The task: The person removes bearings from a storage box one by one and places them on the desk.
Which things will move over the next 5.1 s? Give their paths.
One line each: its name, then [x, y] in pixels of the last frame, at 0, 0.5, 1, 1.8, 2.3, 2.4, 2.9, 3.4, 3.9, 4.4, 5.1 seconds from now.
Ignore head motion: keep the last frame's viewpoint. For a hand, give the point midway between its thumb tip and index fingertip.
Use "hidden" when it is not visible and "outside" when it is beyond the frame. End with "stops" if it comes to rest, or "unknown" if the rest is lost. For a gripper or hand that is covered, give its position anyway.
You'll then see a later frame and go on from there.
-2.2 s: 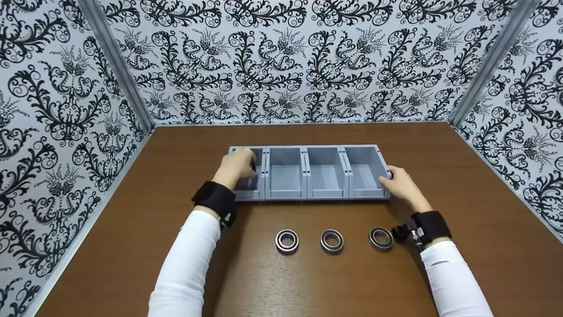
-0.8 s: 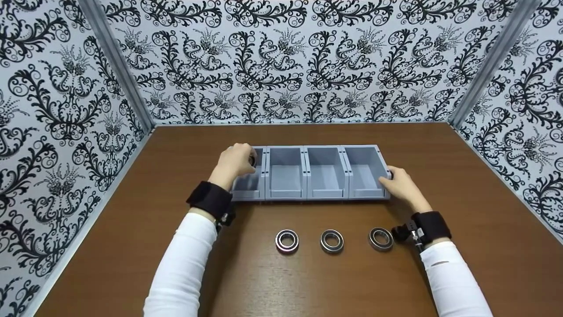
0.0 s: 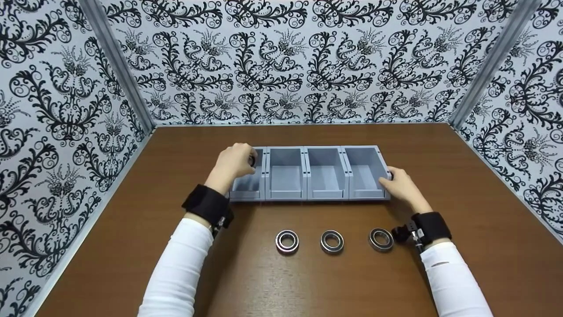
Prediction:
metal ball bearing with black seal: [251, 160] [249, 161] [248, 164] [247, 170] [245, 175] [245, 176] [245, 181] [245, 187] [243, 195] [243, 204] [244, 214]
left hand: [254, 168] [254, 169] [252, 170] [252, 174] [251, 178] [251, 180] [251, 186] [252, 191] [250, 200] [247, 211] [249, 218]

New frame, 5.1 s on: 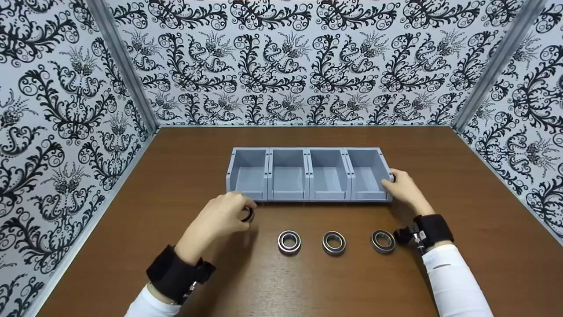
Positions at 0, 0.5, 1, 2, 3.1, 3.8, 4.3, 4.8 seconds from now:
metal ball bearing with black seal: [246, 214] [246, 223] [246, 230] [245, 238] [245, 243] stops
left hand: [252, 218] [250, 231] [251, 237] [250, 247] stops

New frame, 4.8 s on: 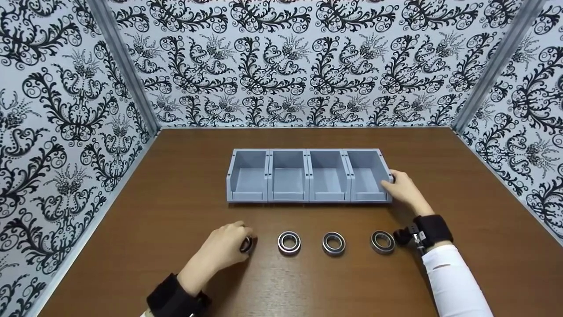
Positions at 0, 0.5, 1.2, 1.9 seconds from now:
left hand: [248, 252] [251, 247] [255, 231] [259, 202]
right hand: [383, 181] [383, 181] [383, 176] [384, 164]

